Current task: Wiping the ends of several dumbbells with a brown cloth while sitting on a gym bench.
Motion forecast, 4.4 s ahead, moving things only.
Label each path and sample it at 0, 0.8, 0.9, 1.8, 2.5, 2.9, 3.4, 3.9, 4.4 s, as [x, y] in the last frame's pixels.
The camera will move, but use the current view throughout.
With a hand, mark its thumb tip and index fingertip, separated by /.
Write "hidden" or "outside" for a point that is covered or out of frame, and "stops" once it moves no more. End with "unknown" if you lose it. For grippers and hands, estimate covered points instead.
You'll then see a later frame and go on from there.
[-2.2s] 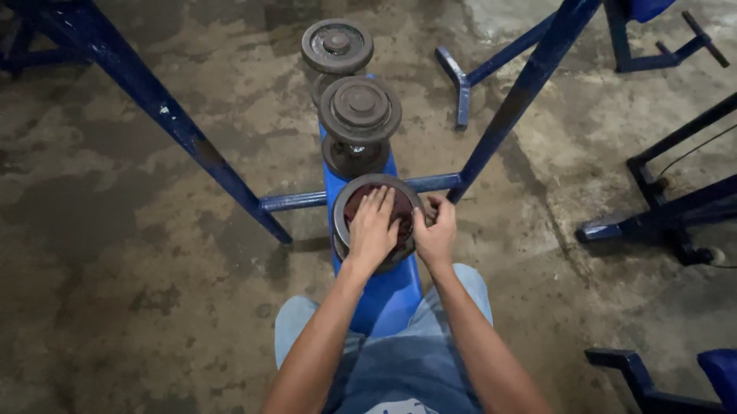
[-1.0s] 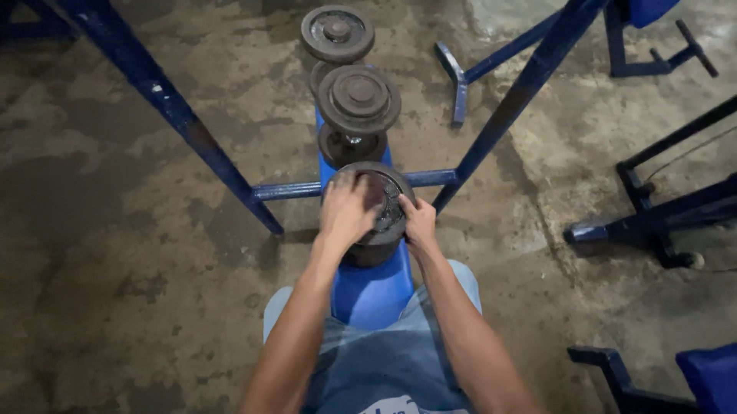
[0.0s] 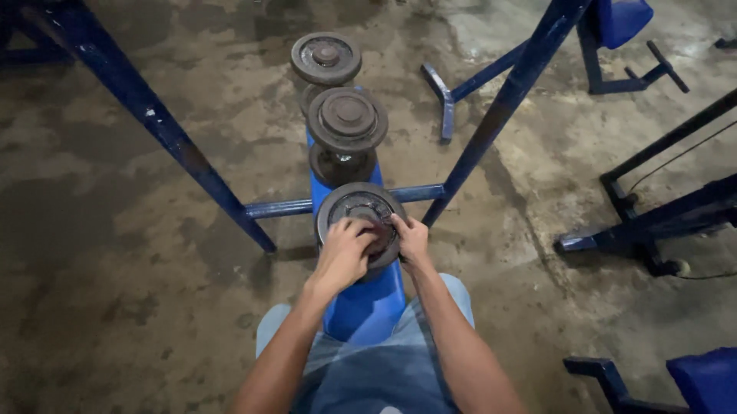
brown cloth: [371, 237] [344, 210] [356, 208] [358, 221] [374, 235] [331, 205] [372, 225] [349, 209] [374, 213]
left hand: [366, 247]/[376, 230] [348, 225]/[353, 210] [359, 219]/[362, 206] [359, 240]/[366, 220] [382, 251]/[385, 241] [336, 207]/[333, 197] [396, 243]/[393, 234] [352, 223]/[343, 205] [332, 216]/[319, 201]
right hand: [394, 216]/[391, 220] [390, 218]/[386, 219] [391, 216]/[386, 219] [391, 219]/[390, 230] [392, 220]/[389, 227] [389, 217]/[383, 221] [405, 218]/[387, 210] [400, 215]/[407, 212] [377, 236]/[388, 200]

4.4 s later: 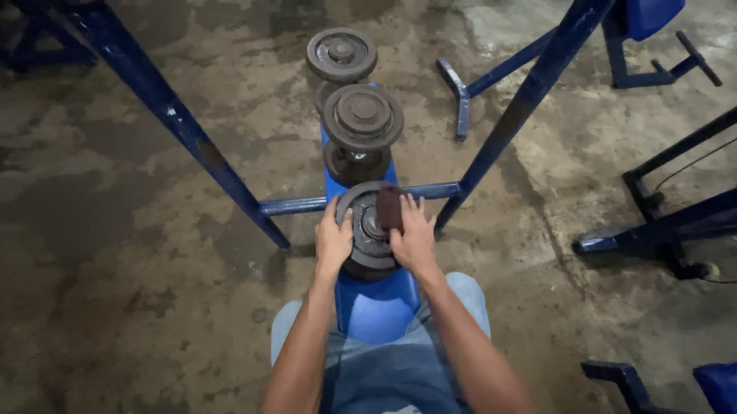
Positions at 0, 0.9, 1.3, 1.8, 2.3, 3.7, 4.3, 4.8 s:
brown cloth: [389, 208] [398, 229] [399, 235] [407, 223] [366, 195] [413, 233] [406, 209] [394, 238]
left hand: [348, 210]/[335, 195] [350, 213]/[338, 194] [353, 208]/[345, 198] [353, 209]/[345, 198] [353, 209]/[345, 197] [354, 204]/[345, 198] [353, 207]/[349, 203] [344, 211]/[337, 204]
right hand: [392, 231]/[404, 195] [401, 242]/[393, 221] [382, 242]/[398, 246] [399, 238]/[407, 220] [359, 197]/[361, 184] [404, 237]/[413, 230] [401, 213]/[406, 204] [392, 253]/[396, 245]

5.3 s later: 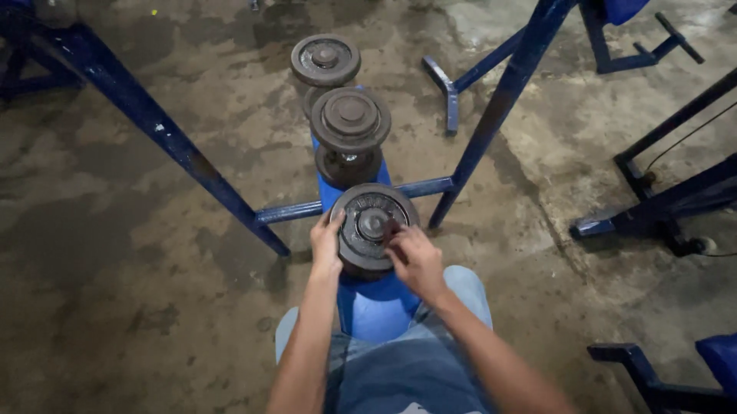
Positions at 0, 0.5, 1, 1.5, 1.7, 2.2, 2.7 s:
brown cloth: [393, 232] [400, 221] [366, 242] [409, 235] [405, 238] [400, 233] [406, 228]
left hand: [344, 213]/[344, 205] [344, 216]/[339, 204] [343, 220]/[341, 214] [342, 215]/[343, 206] [338, 215]/[340, 206] [324, 227]/[333, 219] [377, 241]/[363, 221]
right hand: [386, 250]/[392, 243] [394, 233]/[398, 225] [366, 259]/[371, 251] [379, 242]/[383, 236] [370, 251]/[375, 243] [406, 224]/[406, 224] [418, 209]/[417, 211]

